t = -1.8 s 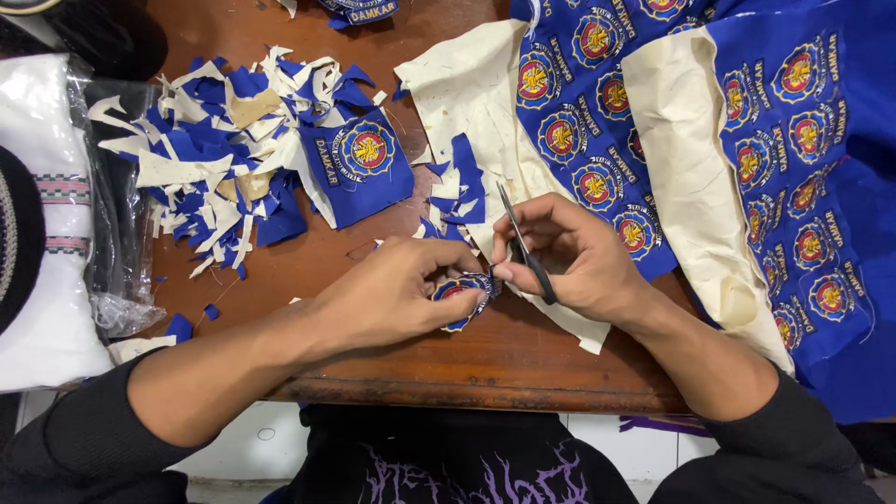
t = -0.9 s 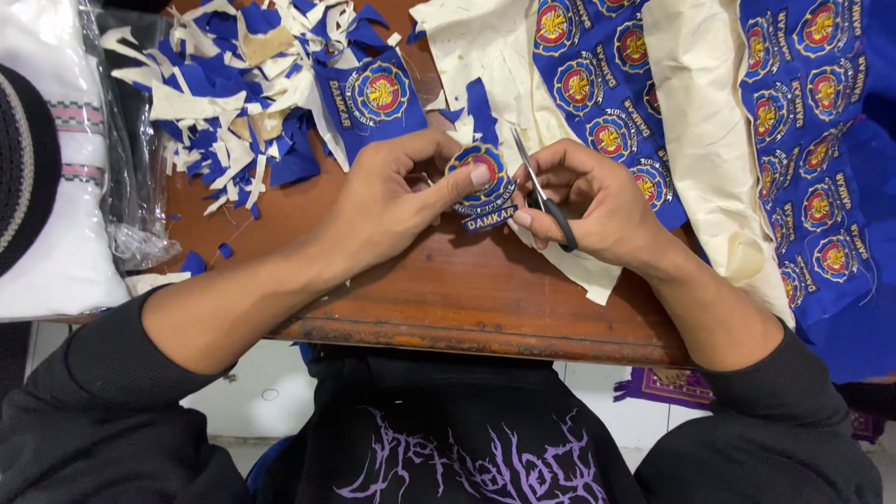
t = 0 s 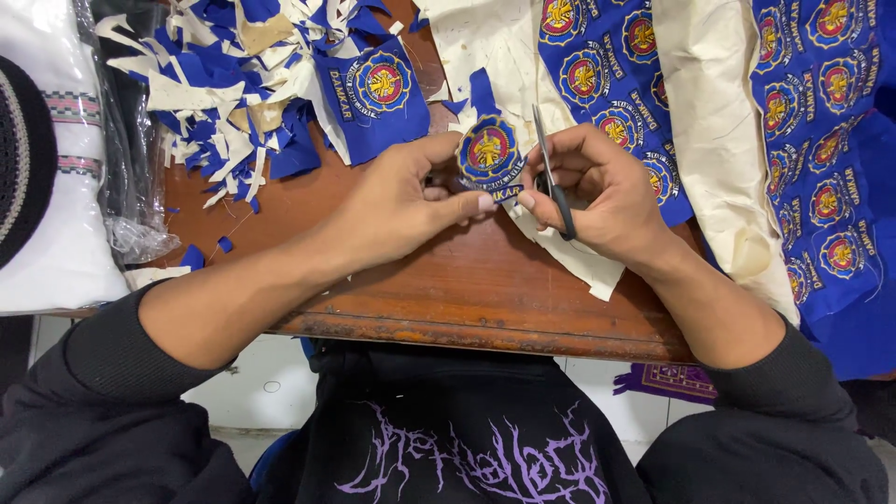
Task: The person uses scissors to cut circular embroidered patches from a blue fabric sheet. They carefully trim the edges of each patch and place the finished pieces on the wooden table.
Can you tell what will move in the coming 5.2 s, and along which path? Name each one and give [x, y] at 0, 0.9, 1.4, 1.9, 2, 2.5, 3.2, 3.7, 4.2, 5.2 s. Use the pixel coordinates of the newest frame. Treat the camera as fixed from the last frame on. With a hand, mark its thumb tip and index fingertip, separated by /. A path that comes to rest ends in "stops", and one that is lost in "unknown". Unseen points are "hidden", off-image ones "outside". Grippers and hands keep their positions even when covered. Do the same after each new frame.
black-handled scissors: [550, 182] [557, 176] [545, 193] [558, 178] [557, 177] [556, 180] [555, 181] [555, 180] [555, 179] [595, 145]
cut-out embroidered DAMKAR patch: [490, 157] [516, 177] [505, 196] [511, 178] [513, 178] [511, 180] [512, 180] [512, 179] [511, 181] [494, 136]
left hand: [494, 204]/[500, 170] [462, 173]/[486, 169] [488, 203]/[491, 191] [488, 202]/[494, 192] [488, 197]/[493, 190] [487, 187]/[494, 185] [485, 187]/[494, 186] [485, 188]/[494, 187] [486, 188]/[495, 186] [474, 150]/[478, 150]
right hand: [521, 203]/[530, 160] [525, 195]/[539, 153] [516, 211]/[527, 169] [525, 195]/[541, 153] [525, 196]/[541, 154] [524, 195]/[539, 155] [523, 197]/[539, 155] [523, 198]/[539, 157] [523, 197]/[538, 154] [535, 179]/[556, 134]

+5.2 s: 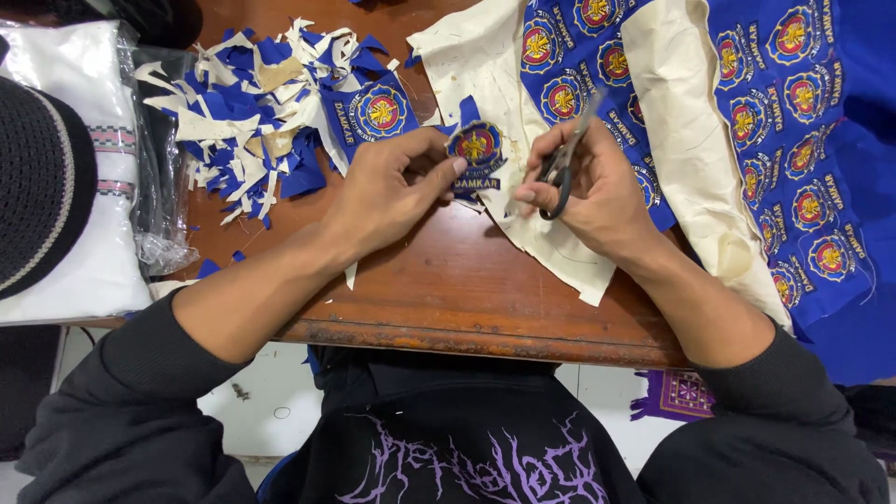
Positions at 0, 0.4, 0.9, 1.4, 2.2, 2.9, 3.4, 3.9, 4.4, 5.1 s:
black-handled scissors: [567, 157] [550, 179] [521, 182] hidden hidden hidden [554, 161] [576, 143] [579, 142] [569, 142]
cut-out embroidered DAMKAR patch: [476, 153] [489, 101] [541, 222] [529, 215] [534, 227] [516, 173] [507, 177] [531, 157] [529, 151] [519, 141]
left hand: [459, 165]/[463, 166] [474, 110]/[448, 130] [527, 213]/[532, 203] [518, 209]/[506, 218] [521, 212]/[520, 213] [503, 174]/[496, 176] [493, 182]/[492, 181] [500, 176]/[498, 180] [491, 153]/[491, 140] [487, 141]/[499, 133]
right hand: [515, 189]/[533, 149] [514, 216]/[530, 173] [501, 218]/[508, 181] [498, 225]/[495, 189] [500, 207]/[510, 189] [515, 196]/[505, 171] [530, 184]/[534, 148] [546, 160]/[553, 149] [546, 158]/[558, 141] [541, 168]/[556, 148]

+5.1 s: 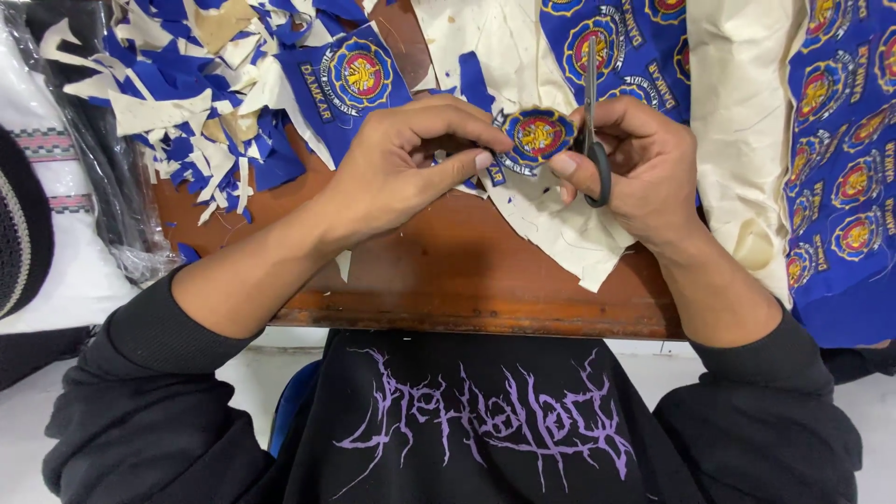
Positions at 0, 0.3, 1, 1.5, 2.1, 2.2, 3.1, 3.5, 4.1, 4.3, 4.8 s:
black-handled scissors: [591, 133] [591, 167] [548, 200] [554, 203] [547, 203] stops
cut-out embroidered DAMKAR patch: [529, 141] [507, 87] [515, 109] [525, 123] stops
left hand: [491, 157]/[505, 145] [471, 128]/[485, 98] [478, 156]/[485, 105] [486, 171]/[498, 121] [483, 172]/[499, 122] [483, 171]/[499, 124] [480, 169]/[498, 123] [482, 167]/[497, 116] stops
right hand: [553, 164]/[574, 137] [568, 208]/[552, 167] [540, 236]/[517, 199] [542, 238]/[521, 201] [536, 238]/[515, 198] stops

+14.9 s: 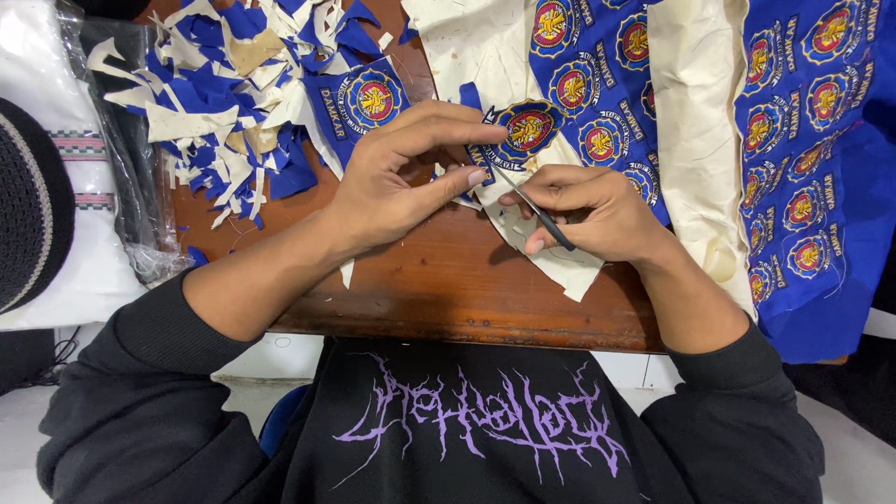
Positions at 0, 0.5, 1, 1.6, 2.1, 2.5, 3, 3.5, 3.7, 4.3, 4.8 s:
cut-out embroidered DAMKAR patch: [518, 133] [517, 131] [514, 128] [513, 122] [512, 124] [513, 122] [513, 122] [510, 118] [510, 119] [507, 116] [498, 104]
left hand: [482, 174]/[498, 137] [484, 172]/[497, 135] [481, 170]/[496, 134] [480, 169]/[493, 129] [480, 166]/[493, 129] [480, 167]/[493, 128] [481, 168]/[493, 129] [478, 163]/[491, 125] [478, 164]/[491, 127] [479, 164]/[489, 123] [477, 155]/[481, 108]

